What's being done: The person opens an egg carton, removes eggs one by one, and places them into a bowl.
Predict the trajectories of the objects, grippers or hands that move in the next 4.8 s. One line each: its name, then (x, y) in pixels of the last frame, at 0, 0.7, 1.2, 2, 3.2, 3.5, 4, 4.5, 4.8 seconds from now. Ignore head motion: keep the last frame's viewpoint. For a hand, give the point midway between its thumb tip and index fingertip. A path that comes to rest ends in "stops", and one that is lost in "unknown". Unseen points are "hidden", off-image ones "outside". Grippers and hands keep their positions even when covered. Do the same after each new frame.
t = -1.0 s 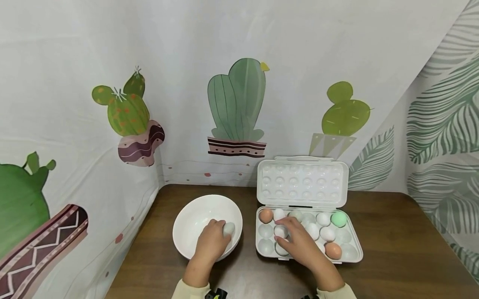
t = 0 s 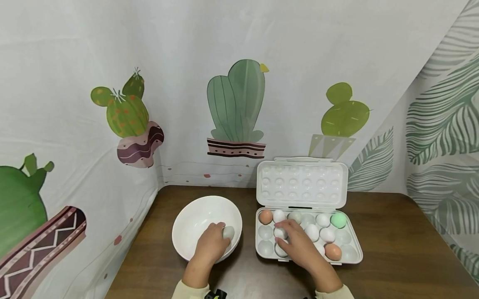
white egg: (280, 233) (280, 233) (280, 233) (281, 231) (279, 223) (276, 224) (271, 227) (269, 229) (267, 231)
left hand: (221, 231) (221, 230) (221, 229) (223, 224) (239, 213) (248, 219) (258, 229) stops
right hand: (270, 231) (273, 229) (273, 228) (273, 225) (273, 218) (272, 218) (267, 221) (264, 223) (262, 224)

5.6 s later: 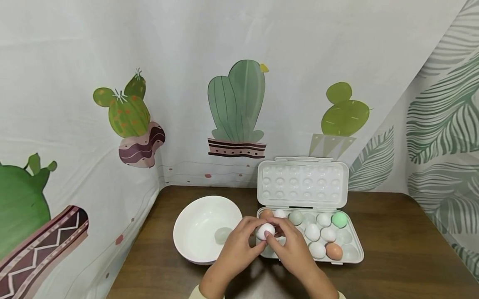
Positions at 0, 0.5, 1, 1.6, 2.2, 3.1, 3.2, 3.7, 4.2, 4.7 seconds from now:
white egg: (266, 232) (263, 230) (251, 223) (241, 218) (234, 219) (233, 222) (232, 222) (234, 224) (233, 226) (233, 228)
left hand: (262, 231) (259, 230) (248, 222) (237, 216) (231, 217) (228, 222) (228, 222) (229, 225) stops
right hand: (260, 226) (261, 225) (267, 225) (271, 229) (272, 233) (273, 240) stops

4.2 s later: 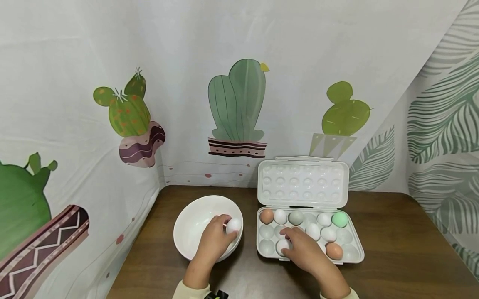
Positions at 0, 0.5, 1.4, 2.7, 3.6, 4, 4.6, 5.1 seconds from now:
white egg: (234, 226) (233, 228) (233, 230) (230, 232) (223, 231) stops
white egg: (282, 247) (282, 247) (282, 247) (282, 246) (283, 243) (282, 240) (280, 233) (275, 228)
left hand: (229, 226) (228, 227) (227, 232) (227, 231) (226, 224) (230, 221) (238, 219) (248, 224)
right hand: (276, 242) (276, 242) (276, 242) (276, 241) (275, 237) (275, 236) (273, 228) (271, 224)

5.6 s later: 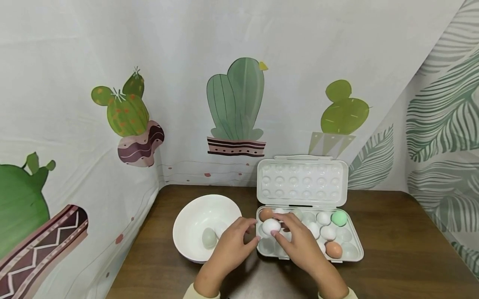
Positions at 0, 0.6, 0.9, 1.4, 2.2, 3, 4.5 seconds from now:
white egg: (271, 227) (267, 229) (265, 232) (262, 235) (262, 234) (251, 225) (230, 218)
left hand: (253, 229) (256, 232) (258, 232) (261, 233) (261, 232) (250, 223) (227, 216)
right hand: (266, 223) (263, 225) (260, 226) (257, 229) (258, 229) (272, 222) (290, 217)

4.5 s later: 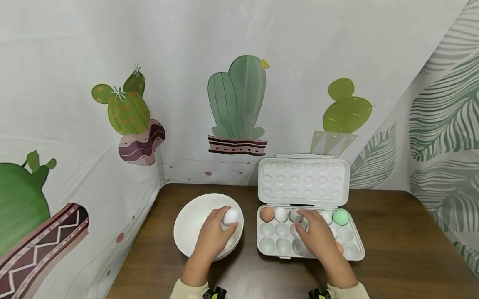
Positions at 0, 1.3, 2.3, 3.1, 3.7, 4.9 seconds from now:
white egg: (231, 217) (223, 221) (216, 219) (211, 220) (212, 222) (213, 224)
left hand: (228, 215) (220, 220) (212, 218) (205, 219) (206, 221) (207, 224)
right hand: (291, 216) (300, 221) (303, 225) stops

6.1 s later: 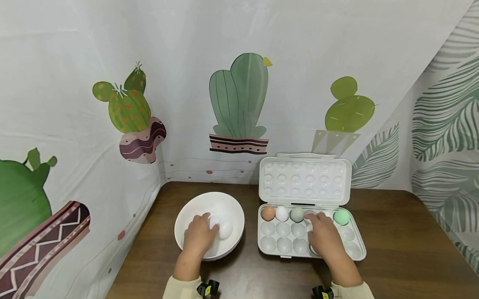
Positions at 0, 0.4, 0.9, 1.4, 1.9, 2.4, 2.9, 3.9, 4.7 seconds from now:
white egg: (310, 227) (309, 225) (309, 223) (308, 219) (304, 214) (295, 214) (283, 219) (271, 228) (267, 230)
left hand: (208, 219) (209, 214) (213, 208) (218, 204) (231, 208) (246, 215) (259, 222) (266, 226) (264, 228)
right hand: (303, 223) (303, 222) (302, 220) (300, 215) (295, 211) (286, 212) (275, 217) (263, 225) (262, 226)

